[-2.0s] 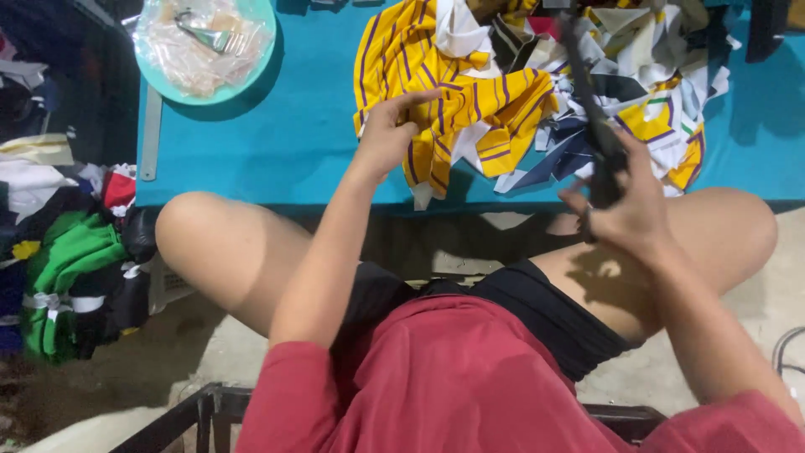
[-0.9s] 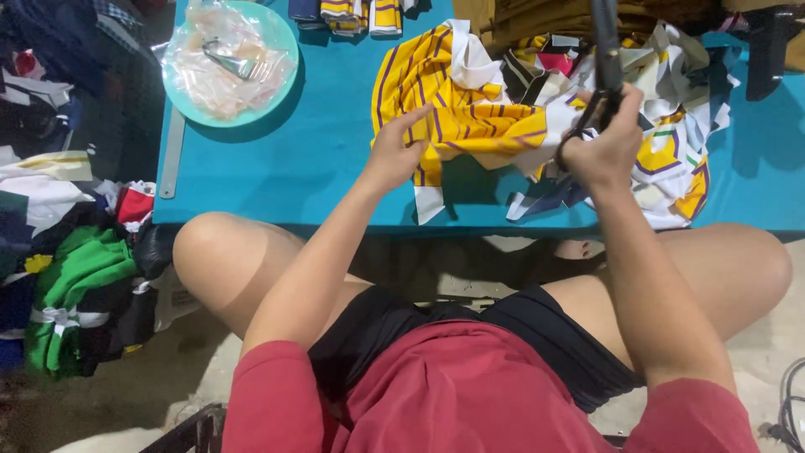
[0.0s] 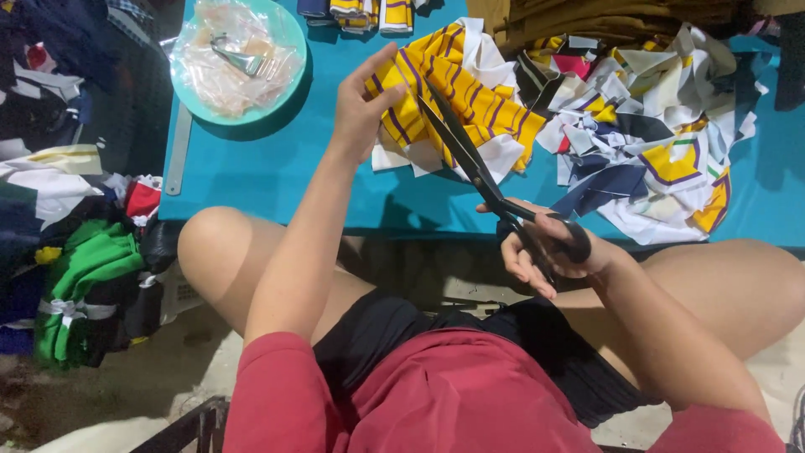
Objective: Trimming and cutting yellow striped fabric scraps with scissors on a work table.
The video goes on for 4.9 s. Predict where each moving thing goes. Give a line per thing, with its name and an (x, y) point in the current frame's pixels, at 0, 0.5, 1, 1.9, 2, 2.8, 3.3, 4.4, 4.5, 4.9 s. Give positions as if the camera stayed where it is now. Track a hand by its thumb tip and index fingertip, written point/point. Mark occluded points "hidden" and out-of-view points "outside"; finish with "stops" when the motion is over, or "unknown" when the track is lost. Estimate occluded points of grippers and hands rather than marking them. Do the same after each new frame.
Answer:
large black scissors: (485, 186) (474, 191) (467, 188) stops
left hand: (404, 88)/(398, 48) (436, 125)/(425, 62) (449, 145)/(431, 71) (451, 145)/(429, 67) (450, 145)/(429, 67) (427, 108)/(421, 67) (437, 134)/(427, 57) (437, 142)/(423, 66) stops
right hand: (545, 211)/(482, 208) (505, 228)/(464, 207) (481, 237)/(457, 204) stops

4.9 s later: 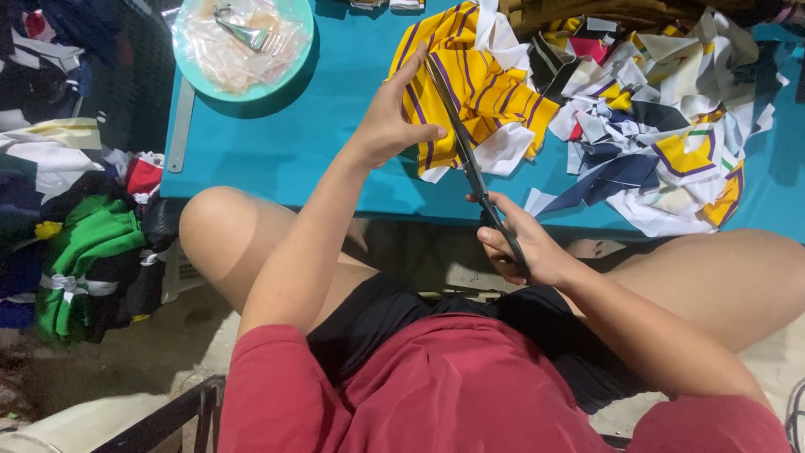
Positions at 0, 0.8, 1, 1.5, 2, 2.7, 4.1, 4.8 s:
large black scissors: (475, 179) (476, 176) (476, 176) (476, 175) (476, 173) (477, 171) (579, 143) (538, 80)
yellow fabric with purple stripes: (472, 89) (472, 88) (472, 88) (476, 88) (474, 87) (474, 87) (451, 96) (460, 92)
left hand: (446, 131)/(432, 52) (446, 130)/(432, 50) (446, 130)/(433, 51) (431, 85)/(431, 42) (444, 118)/(427, 32) (454, 126)/(427, 31) (376, 74)/(377, 53) (467, 161)/(479, 81)
right hand: (483, 230)/(466, 202) (483, 226)/(470, 202) (480, 227)/(470, 201) (487, 229)/(472, 205) (491, 230)/(470, 198) (484, 225)/(470, 197) (603, 208)/(598, 144) (508, 149)/(546, 102)

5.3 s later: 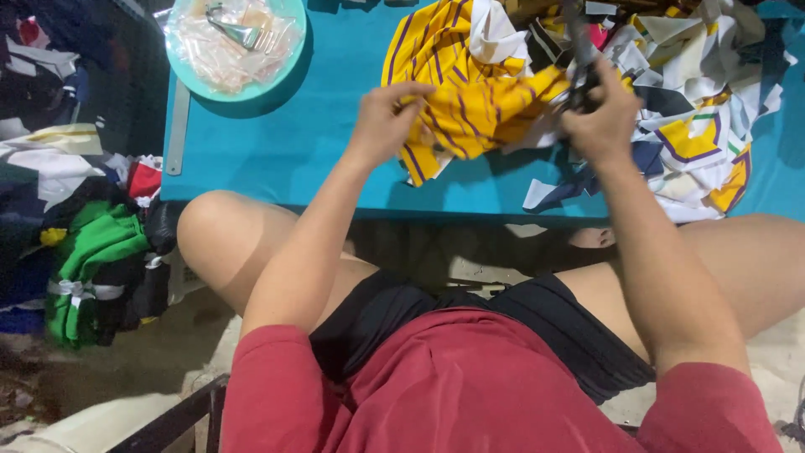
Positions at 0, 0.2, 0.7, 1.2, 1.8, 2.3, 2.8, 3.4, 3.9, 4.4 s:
large black scissors: (582, 50) (674, 36) (662, 49) (521, 121) (507, 129) (497, 146) (472, 183) (480, 186) (470, 177) (469, 176)
yellow fabric with purple stripes: (465, 96) (487, 86) (480, 107) (475, 105) (461, 101) (461, 103) (474, 102) stops
left hand: (421, 102)/(430, 94) (421, 91)/(427, 83) (403, 95)/(421, 82) (410, 121)/(424, 104) (393, 140)/(413, 130) (408, 126)/(418, 95) (411, 97)/(406, 53) (418, 102)/(404, 47) (440, 123)/(422, 49) (450, 128)/(428, 49)
right hand: (570, 111)/(597, 49) (640, 90)/(692, 27) (618, 104)/(671, 46) (531, 164)/(519, 150) (510, 182)/(496, 156) (506, 186)/(491, 171) (510, 211)/(467, 216) (527, 201)/(474, 212) (484, 228)/(462, 204) (474, 232)/(461, 205)

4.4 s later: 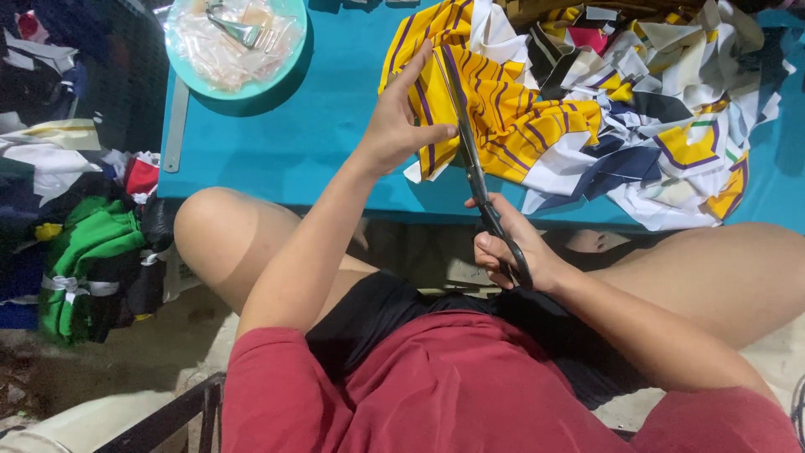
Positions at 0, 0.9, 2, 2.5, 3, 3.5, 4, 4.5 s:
large black scissors: (475, 179) (475, 175) (478, 174) (480, 173) (479, 173) (479, 173) (494, 186) (571, 127)
left hand: (458, 129)/(438, 49) (458, 129)/(436, 50) (451, 120)/(435, 49) (458, 122)/(438, 49) (458, 125)/(436, 50) (459, 127)/(436, 46) (397, 75)/(404, 56) (416, 99)/(417, 74)
right hand: (479, 235)/(466, 207) (476, 233)/(467, 208) (484, 233)/(469, 205) (482, 230)/(470, 203) (480, 228)/(470, 205) (477, 228)/(471, 204) (496, 240)/(501, 197) (543, 203)/(586, 137)

